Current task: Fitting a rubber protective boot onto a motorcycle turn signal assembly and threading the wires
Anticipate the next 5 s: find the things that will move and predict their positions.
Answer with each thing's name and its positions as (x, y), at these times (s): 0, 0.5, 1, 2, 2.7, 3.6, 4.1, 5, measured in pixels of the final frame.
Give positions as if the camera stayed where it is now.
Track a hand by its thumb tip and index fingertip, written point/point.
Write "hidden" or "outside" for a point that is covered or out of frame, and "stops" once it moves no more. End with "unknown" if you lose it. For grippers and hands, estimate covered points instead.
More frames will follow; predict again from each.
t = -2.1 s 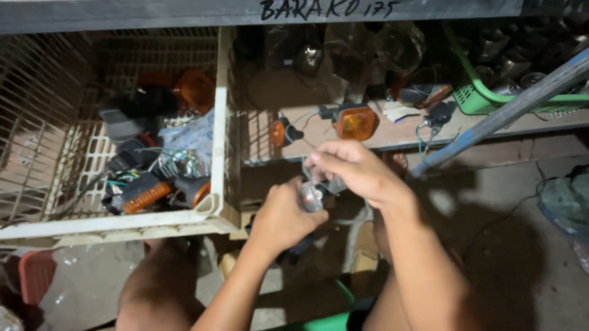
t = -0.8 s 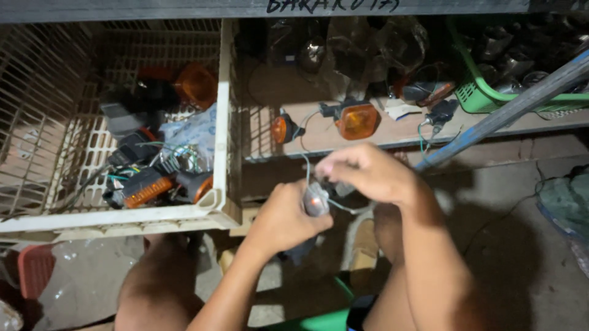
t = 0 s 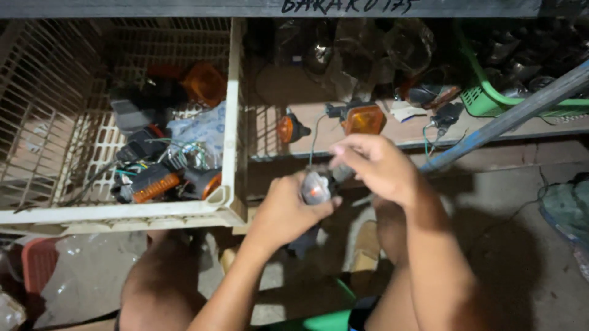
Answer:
clear-lens turn signal with sleeved wires: (319, 186) (307, 177) (339, 183) (293, 179) (310, 188) (321, 197) (321, 220) (325, 182)
dark gray cloth: (302, 241) (294, 240) (314, 248) (291, 241) (297, 248) (306, 241) (293, 257) (304, 235)
left hand: (337, 210)/(316, 196) (328, 191)/(308, 183) (344, 187)/(342, 178) (290, 175)/(278, 172) (322, 187)/(321, 163) (326, 182)/(329, 181) (334, 208)/(338, 203) (332, 200)/(325, 161)
right hand: (338, 151)/(331, 153) (355, 151)/(346, 149) (367, 158)/(361, 164) (393, 129)/(393, 121) (342, 154)/(342, 143) (406, 104)/(404, 96) (454, 91)/(452, 80) (355, 129)/(343, 140)

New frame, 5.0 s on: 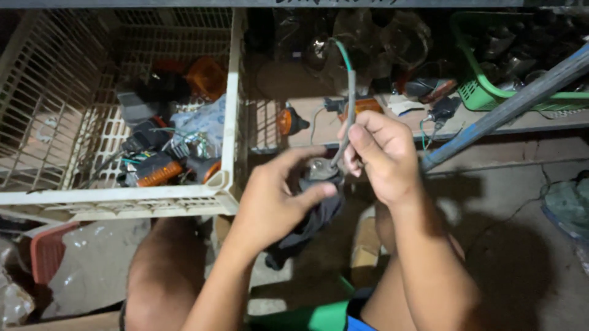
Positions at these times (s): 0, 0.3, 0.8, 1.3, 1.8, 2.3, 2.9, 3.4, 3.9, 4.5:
clear-lens turn signal with sleeved wires: (324, 177) (331, 180) (330, 180) (326, 176) (325, 173) (322, 170) (316, 168) (317, 167) (318, 164) (295, 155)
dark gray cloth: (304, 228) (318, 221) (318, 221) (313, 227) (315, 219) (310, 227) (304, 229) (303, 230) (302, 230) (301, 207)
left hand: (331, 194)/(324, 156) (332, 188)/(330, 167) (331, 187)/(323, 164) (331, 185)/(320, 165) (329, 181)/(318, 158) (324, 182)/(316, 161) (321, 178)/(307, 159) (322, 179)/(308, 159) (318, 170)/(301, 155) (298, 154)/(281, 142)
right hand: (353, 125)/(342, 136) (360, 121)/(346, 131) (344, 129)/(335, 133) (344, 127)/(343, 131) (339, 137)/(339, 140) (334, 153)/(333, 150) (335, 141)/(336, 147) (349, 121)/(345, 134) (333, 132)/(330, 143) (302, 231)/(339, 221)

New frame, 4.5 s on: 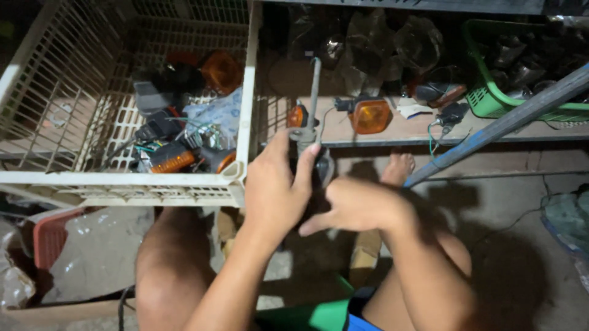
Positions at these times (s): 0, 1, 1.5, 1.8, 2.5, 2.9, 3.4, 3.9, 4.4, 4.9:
clear-lens turn signal with sleeved wires: (311, 152) (303, 157) (307, 166) (312, 169) (315, 170) (316, 177) (308, 167) (315, 175) (328, 187) (327, 186)
dark gray cloth: (313, 204) (342, 176) (326, 194) (334, 187) (339, 183) (348, 169) (342, 180) (339, 182) (358, 164) (369, 162)
left hand: (314, 151)/(297, 138) (315, 156)/(312, 139) (322, 159)/(320, 157) (331, 164)/(332, 161) (328, 165)/(327, 161) (333, 168)/(338, 169) (325, 154)/(330, 154) (331, 167)/(336, 165) (346, 174)/(355, 174) (345, 175)/(351, 180)
right hand: (311, 228)/(347, 220) (341, 128)/(337, 103) (324, 136)/(321, 150) (341, 119)/(332, 137) (338, 130)/(328, 133) (370, 107)/(353, 117) (342, 133)/(334, 121) (342, 126)/(333, 137) (377, 110)/(365, 122) (391, 106)/(371, 115)

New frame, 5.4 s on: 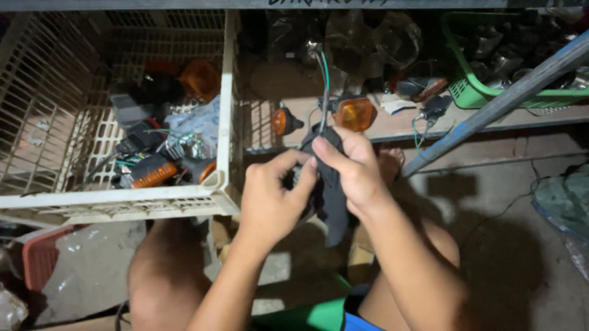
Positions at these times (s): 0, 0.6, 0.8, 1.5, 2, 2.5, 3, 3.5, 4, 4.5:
clear-lens turn signal with sleeved wires: (296, 178) (300, 189) (307, 193) (301, 183) (307, 167) (324, 175) (304, 184) (306, 210) (322, 236) (301, 215)
dark gray cloth: (332, 188) (338, 174) (346, 170) (350, 181) (326, 195) (338, 182) (353, 164) (332, 190) (355, 166) (333, 196)
left hand: (310, 166)/(317, 171) (316, 175)/(321, 184) (322, 180)/(326, 187) (315, 171)/(322, 171) (312, 179)/(304, 169) (325, 181)/(319, 179) (315, 177)/(318, 177) (310, 163)/(321, 173) (337, 197)/(345, 206) (309, 172)/(319, 179)
right hand: (319, 136)/(315, 142) (342, 116)/(339, 126) (354, 105)/(351, 116) (345, 129)/(337, 131) (306, 135)/(306, 151) (331, 113)/(325, 126) (360, 99)/(357, 113) (322, 129)/(318, 148) (373, 101)/(364, 95) (319, 137)/(310, 148)

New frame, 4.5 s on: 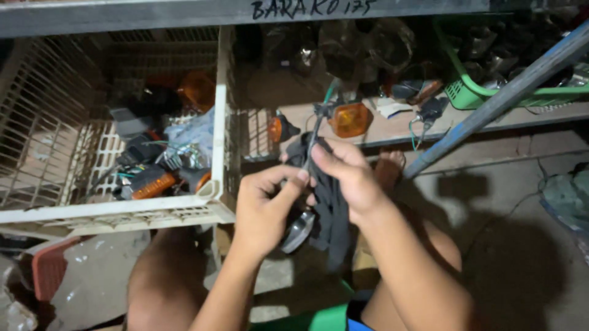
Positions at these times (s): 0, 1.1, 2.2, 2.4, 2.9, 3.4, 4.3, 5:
clear-lens turn signal with sleeved wires: (298, 222) (310, 210) (309, 209) (311, 210) (299, 201) (292, 190) (297, 197) (289, 183)
dark gray cloth: (329, 202) (375, 162) (342, 184) (351, 175) (349, 181) (327, 196) (361, 171) (325, 193)
left hand: (305, 179)/(316, 186) (324, 198)/(332, 203) (321, 185)/(329, 189) (329, 194)/(335, 200) (311, 188)/(318, 190) (307, 178)/(314, 183) (312, 185)/(318, 190) (302, 170)/(306, 172)
right hand: (314, 145)/(306, 156) (407, 96)/(388, 101) (340, 120)/(334, 132) (362, 106)/(353, 112) (342, 125)/(333, 128) (313, 146)/(309, 153) (386, 106)/(373, 119) (311, 147)/(309, 158)

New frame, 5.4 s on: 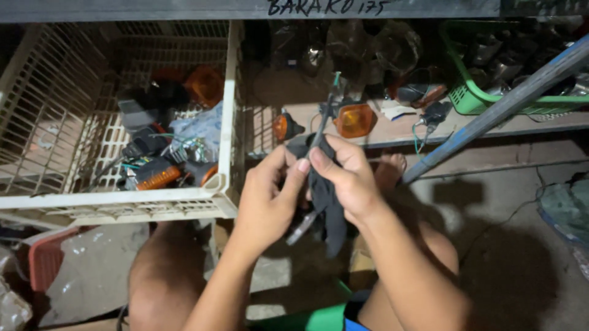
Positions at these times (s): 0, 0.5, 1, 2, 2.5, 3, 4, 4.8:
clear-lens turn signal with sleeved wires: (300, 210) (292, 190) (302, 192) (300, 187) (300, 187) (300, 185) (295, 185) (306, 172)
dark gray cloth: (326, 195) (323, 194) (342, 184) (339, 172) (326, 204) (345, 167) (320, 202) (317, 204)
left hand: (306, 165)/(303, 182) (306, 163)/(307, 176) (323, 175)/(320, 190) (311, 180)/(310, 188) (312, 176)/(310, 192) (309, 175)/(312, 191) (308, 168)/(309, 189) (305, 166)/(312, 186)
right hand: (312, 149)/(308, 157) (312, 141)/(305, 151) (352, 123)/(342, 124) (346, 126)/(334, 124) (325, 141)/(317, 142) (361, 122)/(347, 121) (315, 144)/(305, 144) (313, 140)/(303, 147)

